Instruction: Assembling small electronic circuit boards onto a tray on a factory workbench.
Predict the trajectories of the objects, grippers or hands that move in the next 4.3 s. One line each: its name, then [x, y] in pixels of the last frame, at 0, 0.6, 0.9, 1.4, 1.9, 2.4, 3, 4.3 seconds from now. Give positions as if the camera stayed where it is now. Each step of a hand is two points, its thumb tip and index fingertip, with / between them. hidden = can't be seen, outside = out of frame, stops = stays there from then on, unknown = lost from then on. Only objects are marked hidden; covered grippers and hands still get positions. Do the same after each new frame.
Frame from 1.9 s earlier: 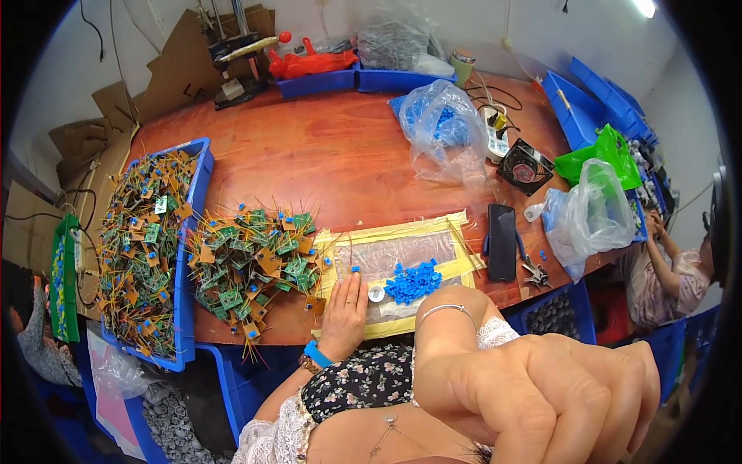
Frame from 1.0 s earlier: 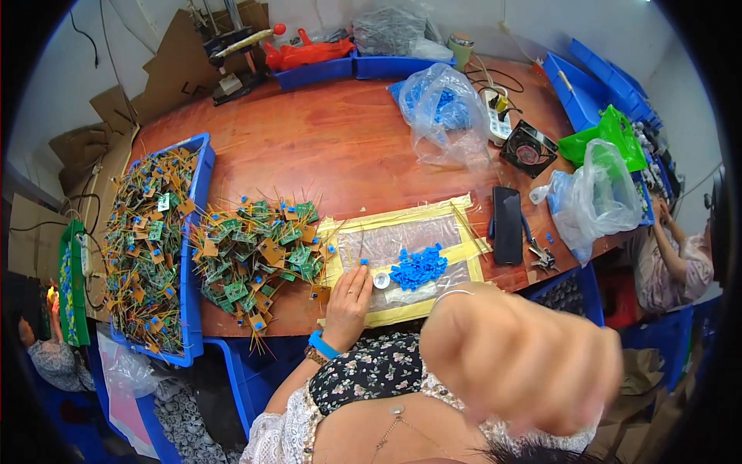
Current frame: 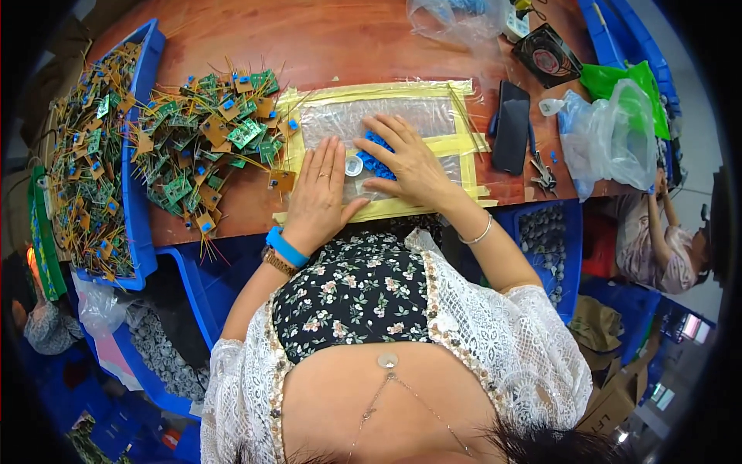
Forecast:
handful of small blue plastic caps: [377, 157] [372, 153] [372, 133] [400, 99] [449, 0] outside hidden hidden
small bunch of blue plastic caps: [396, 141] [396, 141] [396, 141] [396, 141] [396, 141] [396, 141] [366, 145] hidden
left hand: [363, 198]/[342, 142] [362, 192]/[345, 142] [362, 192]/[345, 144] [356, 193]/[342, 145] [354, 197]/[338, 149] [360, 193]/[341, 146] [360, 192]/[342, 146] [351, 189]/[339, 144]
right hand: [370, 183]/[360, 138] [371, 165]/[365, 147] [368, 142]/[371, 129] [381, 100]/[393, 102] outside outside [365, 159]/[351, 126] [354, 115]/[369, 114]

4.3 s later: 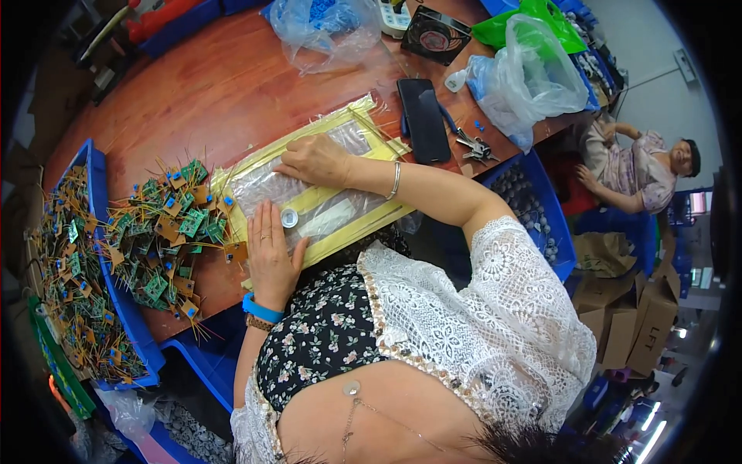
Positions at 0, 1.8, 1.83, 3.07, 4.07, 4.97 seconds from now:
left hand: [302, 238]/[276, 203] [319, 163]/[303, 167] [317, 159]/[301, 164] [271, 229]/[270, 217] [294, 234]/[280, 212] [298, 232]/[285, 214]
right hand: [280, 172]/[294, 165] [352, 122]/[336, 128] [351, 123]/[336, 129] [329, 1]/[325, 4] [355, 163]/[352, 160] [323, 214]/[315, 213]

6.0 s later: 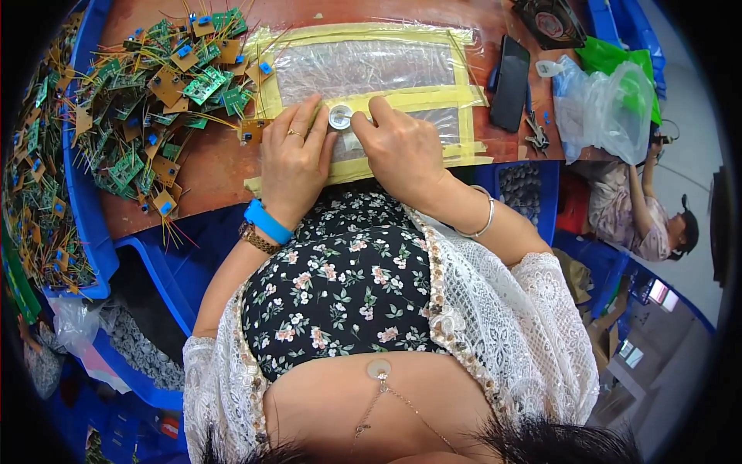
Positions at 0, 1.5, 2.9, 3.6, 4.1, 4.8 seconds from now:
right hand: [372, 134]/[369, 133] [371, 121]/[362, 114] [355, 95]/[359, 95] [358, 107]/[361, 104] [367, 107]/[364, 106] [369, 109]/[366, 109]

